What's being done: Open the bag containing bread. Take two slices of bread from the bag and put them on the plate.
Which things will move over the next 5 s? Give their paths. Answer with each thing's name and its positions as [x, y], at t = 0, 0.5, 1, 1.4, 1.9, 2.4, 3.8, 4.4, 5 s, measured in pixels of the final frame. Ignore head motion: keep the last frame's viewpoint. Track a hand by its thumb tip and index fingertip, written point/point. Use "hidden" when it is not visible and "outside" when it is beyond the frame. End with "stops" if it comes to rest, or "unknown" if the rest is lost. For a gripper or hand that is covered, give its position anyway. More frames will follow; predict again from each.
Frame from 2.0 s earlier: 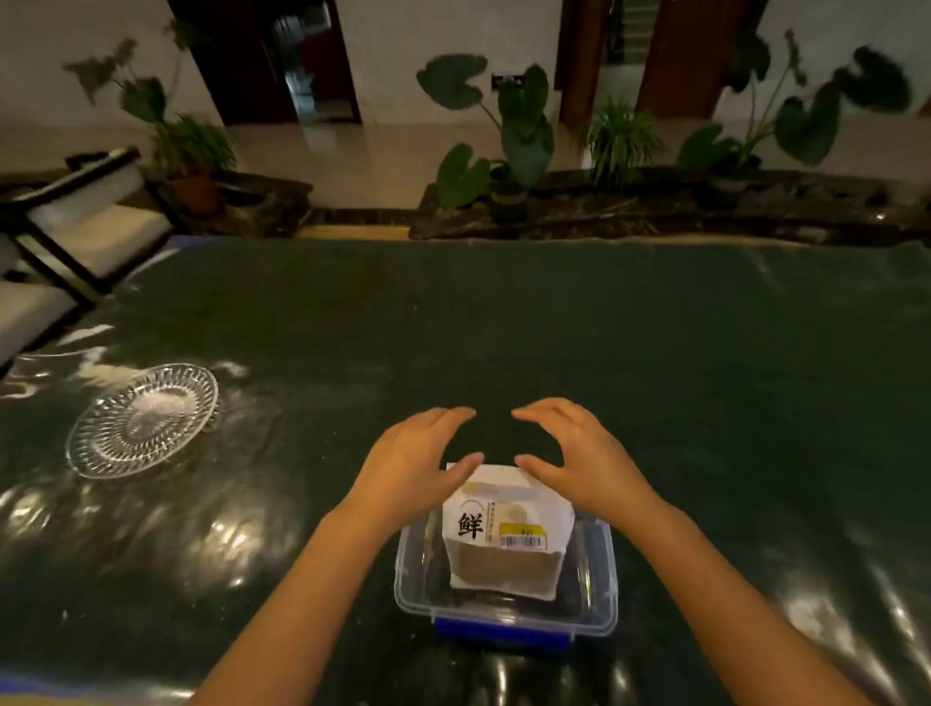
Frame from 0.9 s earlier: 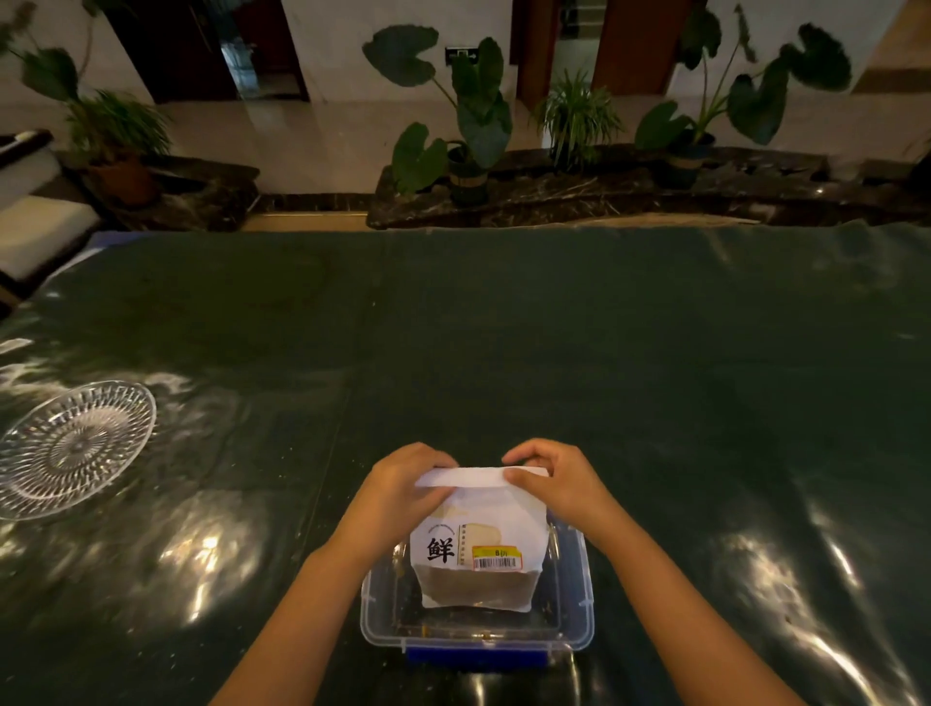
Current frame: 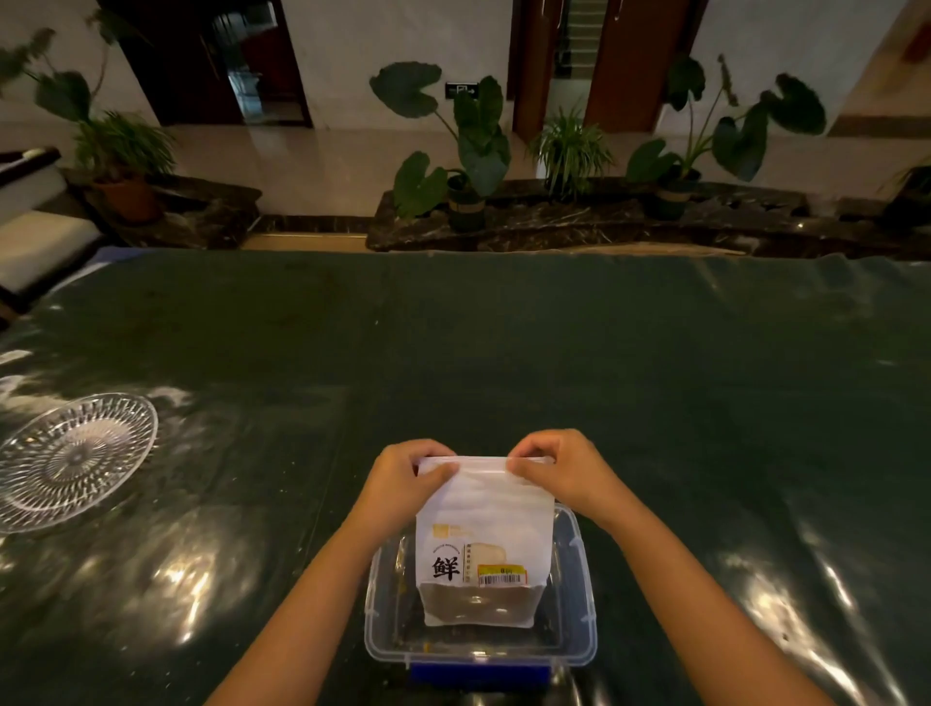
white paper bread bag: [484, 540] [490, 537] [493, 529] [489, 548] [492, 541] [495, 544] [487, 563] [499, 544] [482, 536]
pair of bread slices: hidden hidden [486, 541] [486, 541] [486, 541] [486, 541] [466, 538] [485, 512] [587, 425]
left hand: [461, 460]/[463, 448] [472, 524]/[477, 489] [455, 605]/[472, 582] [470, 621]/[486, 599] [497, 475]/[460, 480] [429, 496]/[428, 508] [426, 523]/[430, 538] [431, 500]/[435, 499] [514, 445]/[519, 391]
right hand: [504, 460]/[502, 464] [502, 454]/[500, 460] [516, 427]/[515, 432] [476, 505]/[481, 500] [522, 566]/[494, 469] [533, 565]/[537, 504] [495, 550]/[489, 536] [527, 495]/[510, 495] [579, 403]/[551, 380]

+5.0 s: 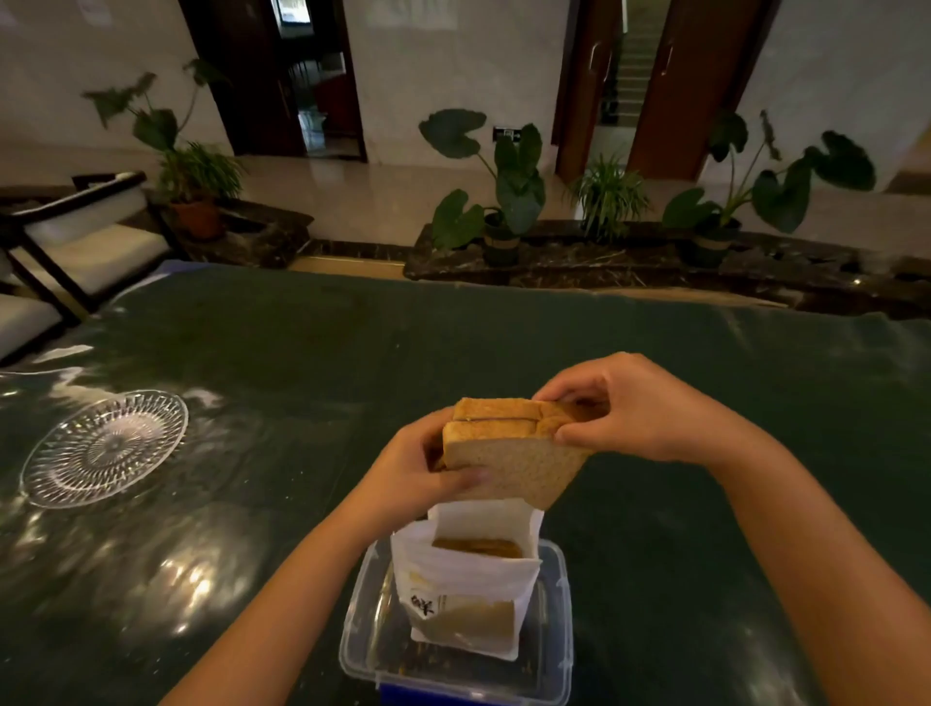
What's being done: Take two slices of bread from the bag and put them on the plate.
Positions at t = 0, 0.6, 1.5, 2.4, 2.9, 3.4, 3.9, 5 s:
pair of bread slices: [512, 451] [403, 405] outside outside [77, 394] [122, 402] [119, 401] [123, 416]
left hand: [489, 473]/[495, 421] [393, 426]/[373, 387] outside outside [81, 405]/[95, 383] [122, 408]/[133, 393] [114, 403]/[121, 399] [106, 425]/[115, 411]
right hand: [548, 438]/[522, 413] [456, 408]/[464, 352] outside [61, 435]/[75, 408] [128, 406]/[145, 390] [163, 409]/[174, 398] [159, 406]/[172, 402] [150, 421]/[163, 411]

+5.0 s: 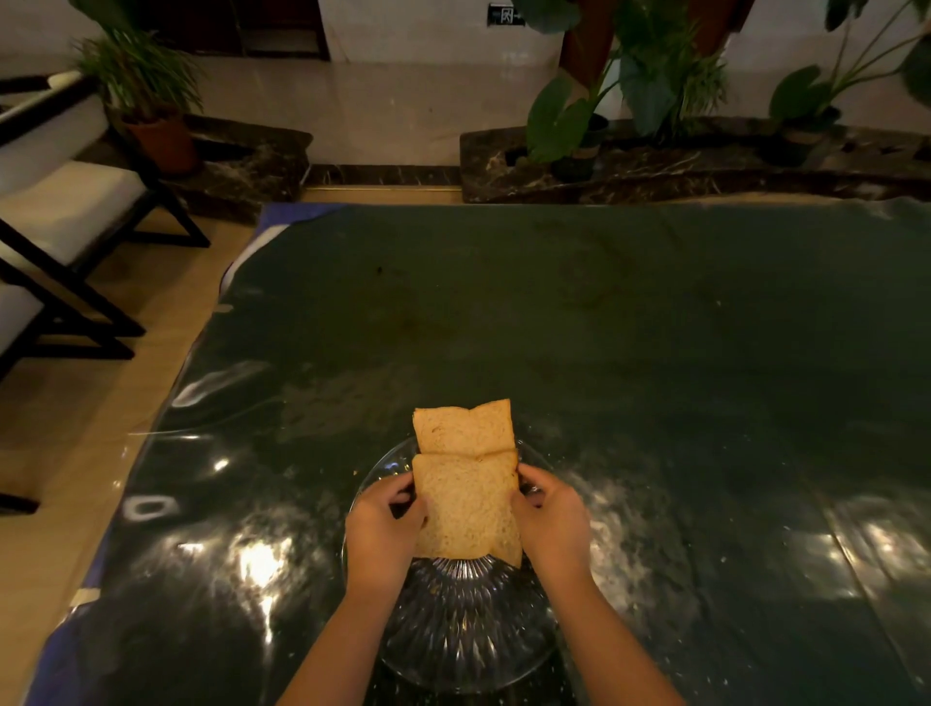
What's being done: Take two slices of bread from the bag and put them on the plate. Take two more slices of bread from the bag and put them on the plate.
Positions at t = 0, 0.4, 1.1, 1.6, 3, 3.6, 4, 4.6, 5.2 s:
left hand: [424, 500]/[423, 473] [423, 495]/[424, 470] [666, 526]/[642, 460] unknown
right hand: [513, 485]/[511, 460] [512, 487]/[510, 470] [738, 515]/[739, 472] unknown

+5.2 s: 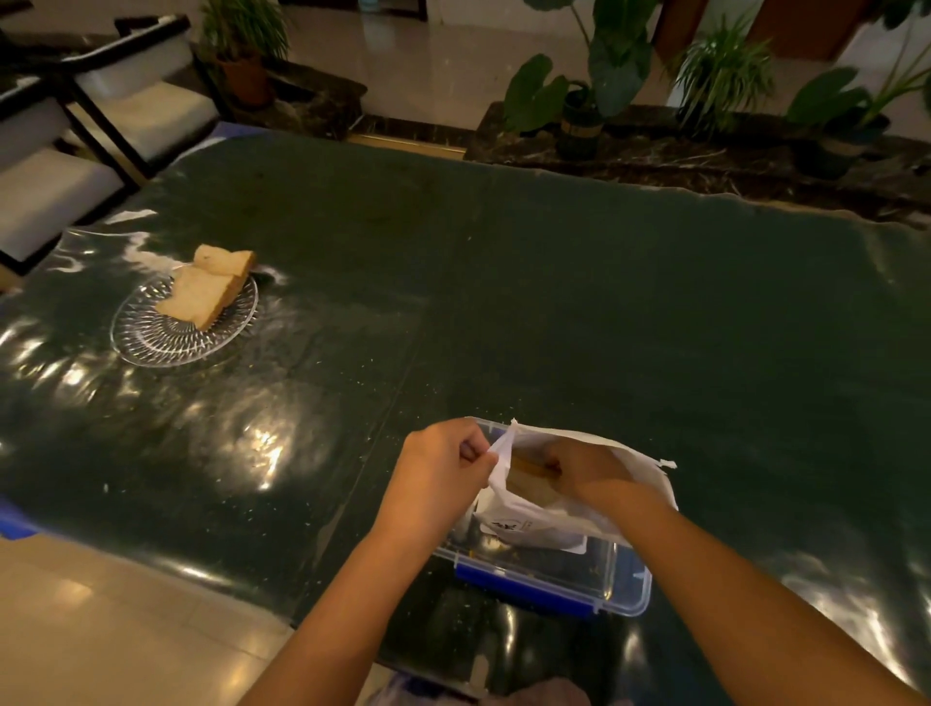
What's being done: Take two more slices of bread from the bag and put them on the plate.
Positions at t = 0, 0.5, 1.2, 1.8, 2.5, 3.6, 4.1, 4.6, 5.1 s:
white paper bread bag: [545, 498] [558, 496] [570, 479] [570, 479] [570, 479] hidden hidden hidden hidden
pair of bread slices: [534, 480] [536, 480] [643, 404] [618, 319] [266, 329] [11, 276] [61, 294] [153, 301] [181, 312]
left hand: [495, 455]/[499, 463] [512, 438]/[515, 447] [600, 381]/[619, 356] [577, 284]/[586, 267] [213, 372]/[179, 297] outside [34, 304]/[28, 271] [129, 295]/[142, 278] [162, 304]/[170, 292]
right hand: [546, 484]/[542, 470] [558, 467]/[547, 458] [676, 377]/[647, 339] [659, 342]/[670, 307] [305, 337]/[313, 294] [41, 281]/[74, 256] [89, 305]/[106, 287] [167, 309]/[184, 295] [198, 317]/[211, 309]

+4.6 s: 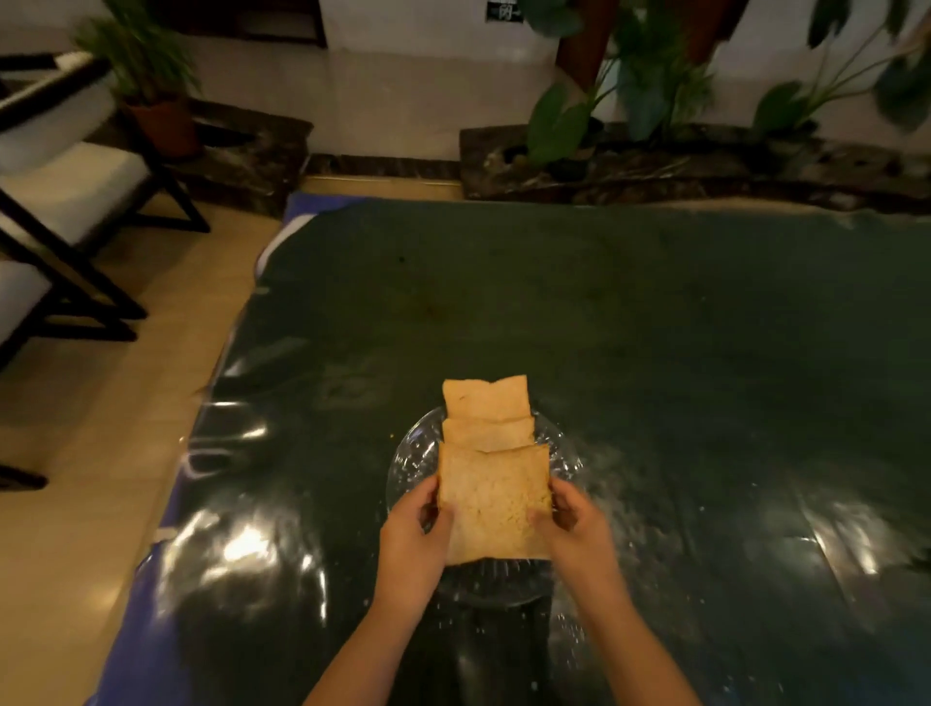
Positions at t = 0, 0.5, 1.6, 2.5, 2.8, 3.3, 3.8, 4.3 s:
pair of bread slices: [495, 502] [496, 498] [498, 531] [495, 513] [497, 515] [495, 520] [490, 515] [489, 525]
left hand: [452, 504]/[450, 469] [461, 494]/[461, 472] [447, 532]/[430, 501] [453, 490]/[449, 474] [455, 497]/[462, 482] [454, 502]/[442, 472] [454, 498]/[439, 455] [453, 503]/[433, 460]
right hand: [528, 511]/[530, 478] [530, 499]/[529, 480] [536, 532]/[553, 503] [530, 491]/[537, 476] [527, 500]/[527, 502] [524, 498]/[527, 474] [521, 489]/[525, 452] [520, 497]/[522, 474]

